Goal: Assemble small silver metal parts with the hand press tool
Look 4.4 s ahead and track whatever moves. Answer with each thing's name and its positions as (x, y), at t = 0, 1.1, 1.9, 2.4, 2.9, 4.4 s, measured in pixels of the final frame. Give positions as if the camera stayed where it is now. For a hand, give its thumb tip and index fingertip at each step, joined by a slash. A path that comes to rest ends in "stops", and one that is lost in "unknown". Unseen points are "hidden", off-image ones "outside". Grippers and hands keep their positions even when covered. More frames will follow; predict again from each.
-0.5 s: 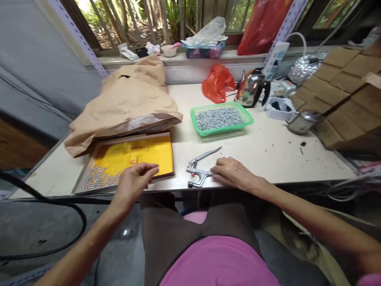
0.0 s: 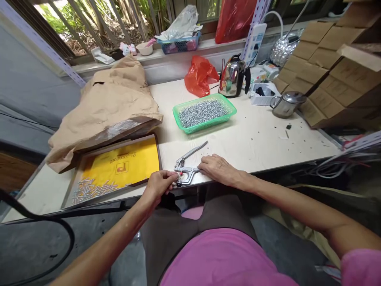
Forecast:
silver hand press pliers: (188, 169) (190, 167) (190, 167) (197, 159) (200, 159) (187, 173)
left hand: (181, 175)/(178, 178) (189, 176)/(179, 182) (182, 172)/(181, 175) (197, 170)/(196, 152) (202, 167)/(200, 157) (221, 199)/(217, 178)
right hand: (201, 170)/(203, 172) (202, 177)/(194, 152) (199, 172)/(189, 152) (210, 171)/(205, 152) (207, 167)/(207, 157) (167, 180)/(170, 182)

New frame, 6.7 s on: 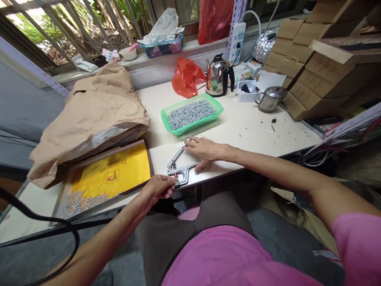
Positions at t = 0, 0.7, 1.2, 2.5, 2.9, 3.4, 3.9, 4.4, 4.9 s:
silver hand press pliers: (183, 168) (182, 168) (185, 163) (187, 165) (183, 171) (181, 177) (181, 179) (181, 179) (181, 171)
left hand: (184, 180)/(176, 185) (183, 179)/(176, 184) (186, 172)/(184, 164) (195, 172)/(196, 163) (211, 185)/(210, 175) (215, 197)/(209, 177) (106, 193)/(112, 193) (101, 198)/(102, 201) (136, 182)/(136, 186)
right hand: (197, 172)/(185, 150) (193, 169)/(188, 152) (192, 168)/(193, 156) (198, 163)/(199, 158) (194, 147)/(195, 147) (162, 189)/(165, 193) (181, 116)/(181, 114) (187, 166)/(184, 165) (196, 176)/(198, 175)

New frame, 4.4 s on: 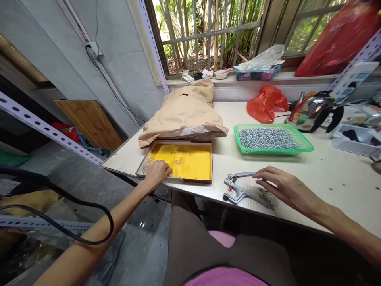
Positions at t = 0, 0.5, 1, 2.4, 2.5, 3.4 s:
silver hand press pliers: (242, 190) (242, 183) (243, 181) (241, 182) (242, 182) (254, 180)
small silver metal pin: hidden (208, 170) (238, 186) (237, 188) (238, 189) hidden
left hand: (171, 168)/(169, 171) (209, 170)/(204, 174) (243, 185)/(232, 190) (244, 190)/(232, 193) (245, 189)/(231, 193) (258, 190)/(257, 178)
right hand: (260, 182)/(255, 180) (261, 197)/(262, 197) (263, 188)/(263, 191) (257, 192)/(254, 170) (258, 191)/(256, 174) (264, 194)/(267, 183)

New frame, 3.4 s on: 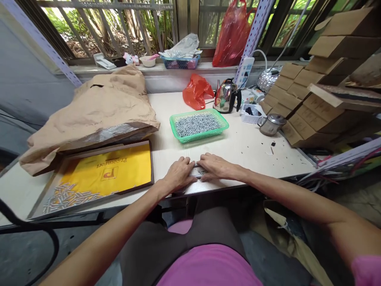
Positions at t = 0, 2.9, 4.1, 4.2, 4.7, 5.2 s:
silver hand press pliers: (193, 170) (179, 173) (181, 176) stops
right hand: (201, 180)/(202, 169) (177, 183)/(177, 186) (195, 184)/(197, 182) (196, 183)/(198, 182) (198, 179)/(198, 179) (196, 183)/(192, 161)

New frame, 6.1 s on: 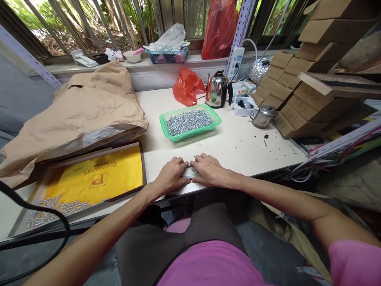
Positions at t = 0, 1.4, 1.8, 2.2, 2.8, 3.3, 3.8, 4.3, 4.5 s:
silver hand press pliers: (188, 171) (176, 182) (169, 189) (169, 189) (175, 178) (180, 176) stops
small silver metal pin: hidden hidden hidden hidden (117, 184) (172, 186) stops
left hand: (188, 180)/(189, 168) (202, 196)/(203, 187) (93, 203)/(104, 199) (52, 208)/(54, 211) (115, 188)/(116, 188) (176, 186)/(170, 190) (179, 188)/(169, 194) stops
right hand: (193, 180)/(193, 167) (166, 184)/(167, 184) (154, 158)/(155, 159) (177, 141)/(177, 135) (187, 181)/(191, 182) (193, 176)/(194, 178) (194, 176)/(194, 178) (192, 180)/(186, 158) (191, 180)/(191, 162)

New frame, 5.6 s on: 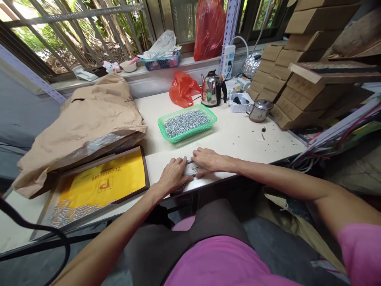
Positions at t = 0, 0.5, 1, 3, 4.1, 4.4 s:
silver hand press pliers: (188, 167) (189, 171) (180, 177) stops
small silver metal pin: hidden hidden hidden (141, 191) (172, 187) (172, 187)
left hand: (191, 177)/(188, 161) (192, 174)/(189, 172) (204, 188)/(203, 177) (138, 191)/(138, 193) (179, 188)/(170, 194) (178, 188)/(171, 193)
right hand: (197, 177)/(196, 164) (196, 172)/(197, 170) (194, 157)/(194, 157) (190, 180)/(191, 180) (189, 180)/(188, 173) (193, 183)/(185, 159)

